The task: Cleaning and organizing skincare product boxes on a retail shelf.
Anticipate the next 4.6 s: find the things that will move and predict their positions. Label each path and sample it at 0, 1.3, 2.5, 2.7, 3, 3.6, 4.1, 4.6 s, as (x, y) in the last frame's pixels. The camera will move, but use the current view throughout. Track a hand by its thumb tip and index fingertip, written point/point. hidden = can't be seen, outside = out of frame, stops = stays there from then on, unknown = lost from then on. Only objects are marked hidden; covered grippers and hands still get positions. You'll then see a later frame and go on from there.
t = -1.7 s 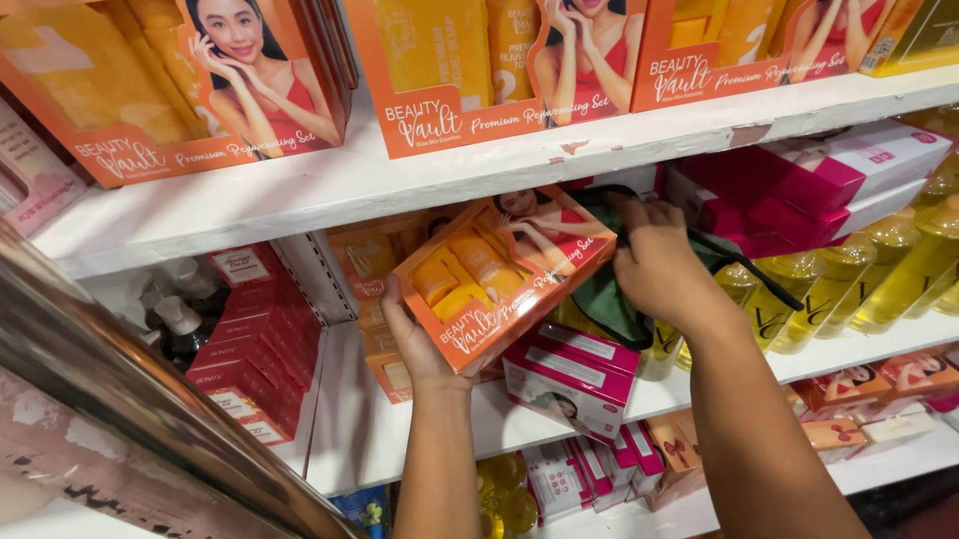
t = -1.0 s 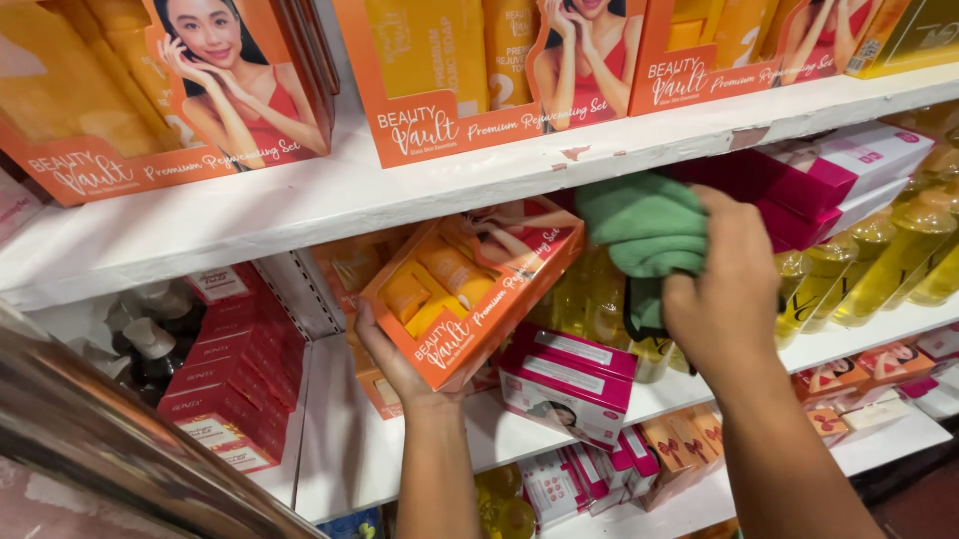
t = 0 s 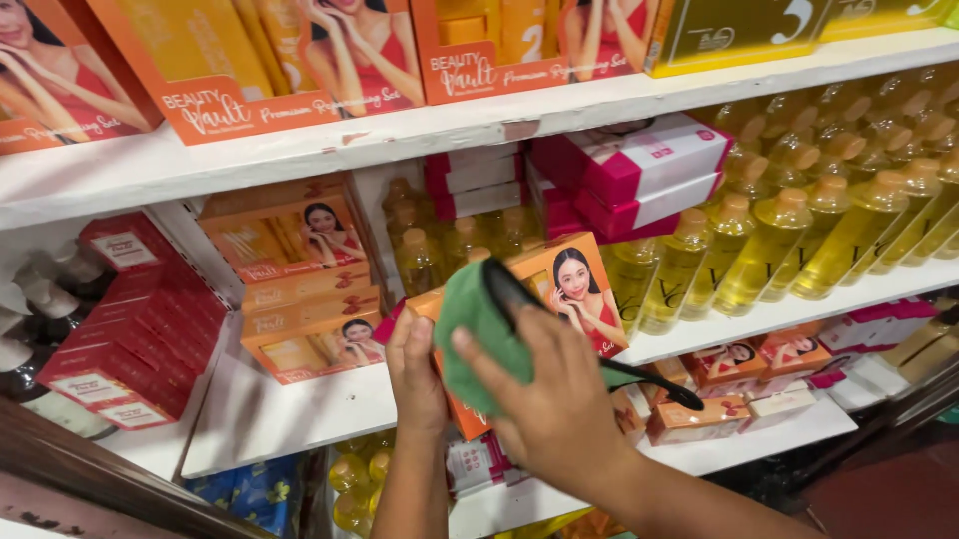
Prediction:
orange Beauty Vault box: (517, 329) (546, 346) (537, 347) (526, 336) (540, 343) (482, 333) (489, 302) (469, 267)
green cloth with black trim: (487, 332) (610, 307) (646, 272) (662, 268) (667, 313) (607, 319) (594, 293) (532, 348)
left hand: (419, 321)/(441, 301) (485, 330)/(488, 297) (446, 322)/(469, 288) (404, 296)/(451, 268) (403, 293)/(456, 271) (359, 305)/(402, 285) (404, 323)/(403, 269) (404, 291)/(443, 255)
right hand: (498, 394)/(469, 328) (588, 357)/(601, 305) (633, 305)/(631, 232) (675, 281)/(682, 212) (676, 274)/(631, 257) (613, 297)/(594, 256) (591, 299)/(641, 215) (535, 331)/(566, 273)

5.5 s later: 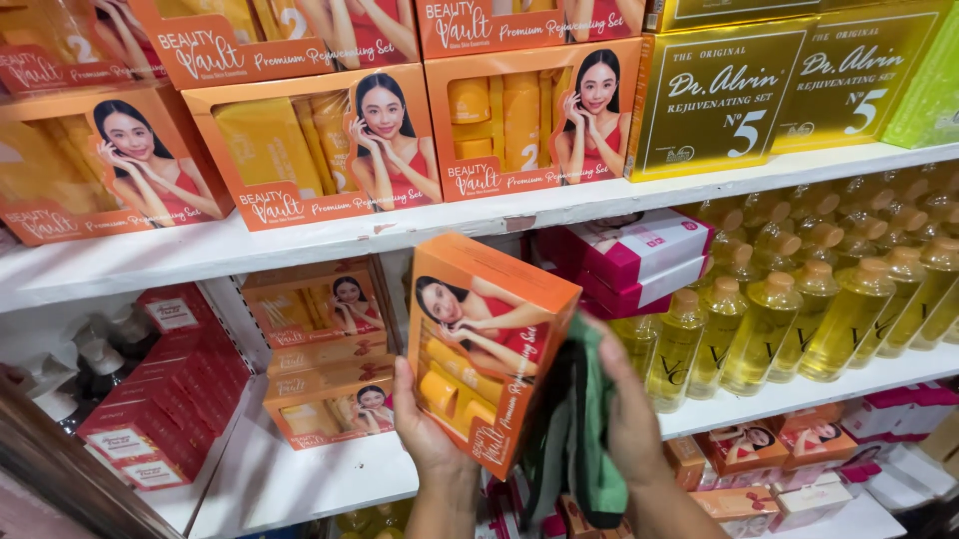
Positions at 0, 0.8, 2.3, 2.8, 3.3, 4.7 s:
orange Beauty Vault box: (487, 352) (493, 357) (356, 378) (382, 366) (392, 353) (539, 340)
green cloth with black trim: (577, 419) (558, 348) (493, 297) (472, 293) (486, 310) hidden
left hand: (399, 363)/(433, 330) (426, 370)/(457, 342) (306, 386)/(344, 350) (321, 361)/(362, 339) (333, 346)/(369, 331) (463, 403)/(463, 410)
right hand: (610, 343)/(567, 313) (558, 339)/(612, 278) (478, 322)/(483, 272) (457, 287)/(428, 247) (449, 307)/(438, 279) (624, 289)/(566, 278)

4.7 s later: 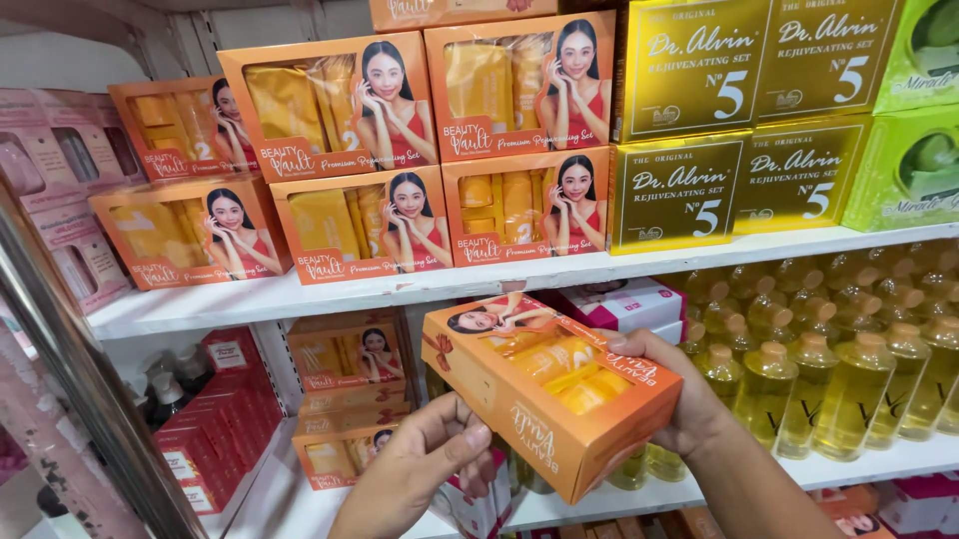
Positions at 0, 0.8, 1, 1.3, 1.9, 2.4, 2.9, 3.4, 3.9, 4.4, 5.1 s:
orange Beauty Vault box: (550, 389) (569, 295) (563, 242) (528, 198) (404, 118) (279, 157) (288, 183) (380, 190) (468, 156) (440, 86) outside
orange Beauty Vault box: (465, 10) (465, 10) (465, 10) (465, 10) (465, 10) outside (419, 8) (446, 2) (446, 2) (446, 2) hidden
left hand: (481, 432)/(482, 442) (550, 410)/(472, 299) (536, 353)/(471, 252) (475, 300)/(438, 224) (354, 200)/(359, 176) (209, 211)/(207, 167) (215, 232)/(241, 206) (315, 234)/(322, 206) (404, 227)/(348, 143) (335, 143)/(303, 82) (359, 9)/outside
right hand: (621, 346)/(575, 337) (643, 301)/(610, 247) (636, 263)/(610, 209) (595, 257)/(598, 186) (527, 142)/(507, 131) (408, 49)/(413, 0) (369, 24)/(404, 9) (493, 112)/(506, 144) (577, 160)/(561, 92) (567, 117)/(578, 49) (535, 16)/outside

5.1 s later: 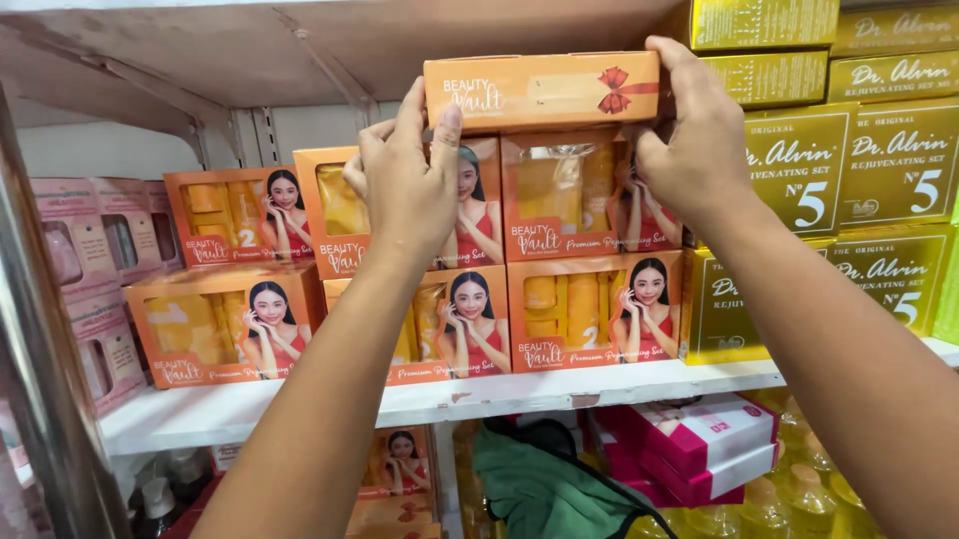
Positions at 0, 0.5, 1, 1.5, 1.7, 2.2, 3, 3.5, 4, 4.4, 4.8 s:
orange Beauty Vault box: (542, 93) (529, 86) (520, 97) (532, 93) (537, 91) hidden hidden hidden hidden hidden hidden
left hand: (458, 116)/(424, 79) (451, 128)/(452, 101) (501, 141)/(458, 131) (521, 186)/(466, 100) (526, 181)/(467, 87) (536, 294)/(488, 216) outside/(393, 538) outside outside outside outside
right hand: (642, 127)/(657, 40) (571, 179)/(613, 97) (540, 175)/(588, 108) (550, 188)/(596, 96) (555, 195)/(604, 97) (543, 351)/(588, 237) outside outside outside outside outside

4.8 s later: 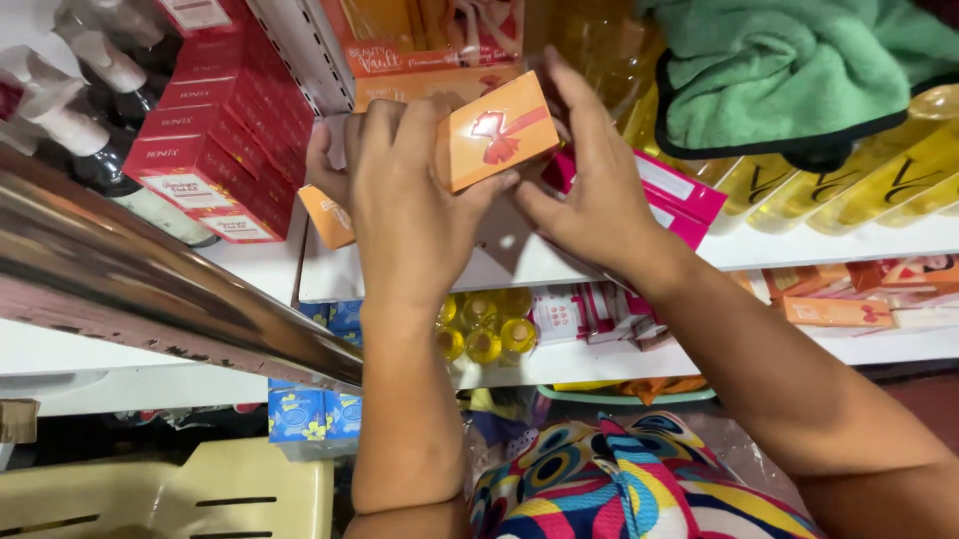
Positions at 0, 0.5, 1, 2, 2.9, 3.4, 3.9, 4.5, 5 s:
green cloth with black trim: (779, 78) (779, 78) (779, 78) outside (760, 129) (744, 127) (674, 151) (805, 47) outside
orange Beauty Vault box: (435, 157) hidden hidden outside outside hidden outside outside (932, 103)
left hand: (513, 178)/(460, 106) (538, 196)/(485, 113) (675, 157)/outside (371, 39)/(410, 26) (536, 45)/(573, 69) (637, 86)/(669, 94) (593, 101)/(637, 75) (540, 95)/(565, 93) (474, 101)/(478, 78)
right hand: (511, 183)/(554, 52) (539, 188)/(580, 59) (650, 156)/(736, 2) outside (673, 178)/(716, 89) (814, 154)/outside (750, 268)/(788, 204) (851, 162)/outside (877, 31)/outside

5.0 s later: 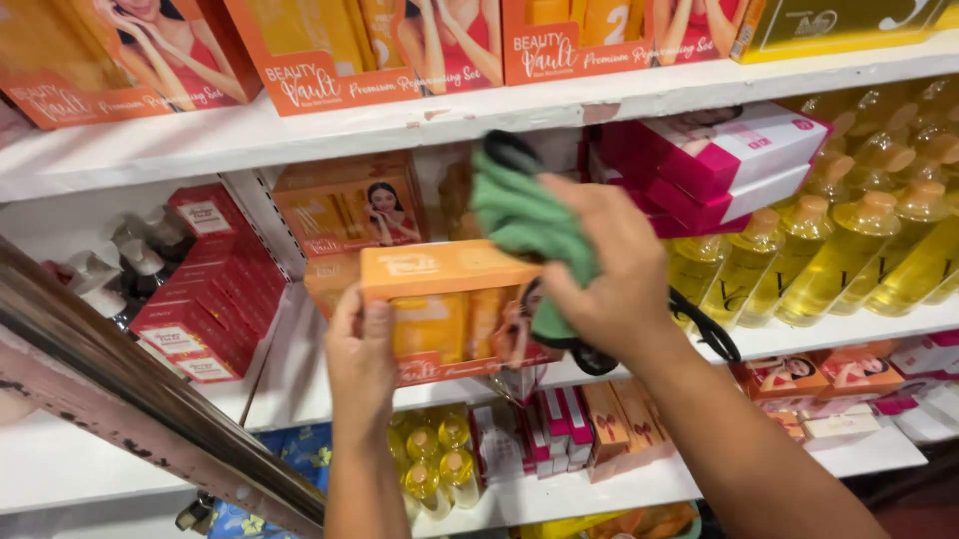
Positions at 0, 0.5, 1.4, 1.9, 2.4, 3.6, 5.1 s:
green cloth with black trim: (536, 232) (568, 266) (500, 298) (503, 367) (493, 350) (478, 271) (493, 186)
orange Beauty Vault box: (457, 311) (446, 288) (387, 280) (447, 279) (459, 259) (412, 290) (497, 256)
left hand: (380, 297)/(391, 281) (329, 280)/(381, 256) (288, 297)/(342, 269) (346, 289)/(395, 267) (375, 289)/(413, 261) (384, 287)/(423, 260) (521, 309)/(462, 236)
right hand: (555, 258)/(549, 182) (570, 260)/(561, 217) (510, 306)/(518, 236) (517, 288)/(512, 259) (501, 317)/(515, 277) (494, 302)/(490, 272) (550, 279)/(534, 194)

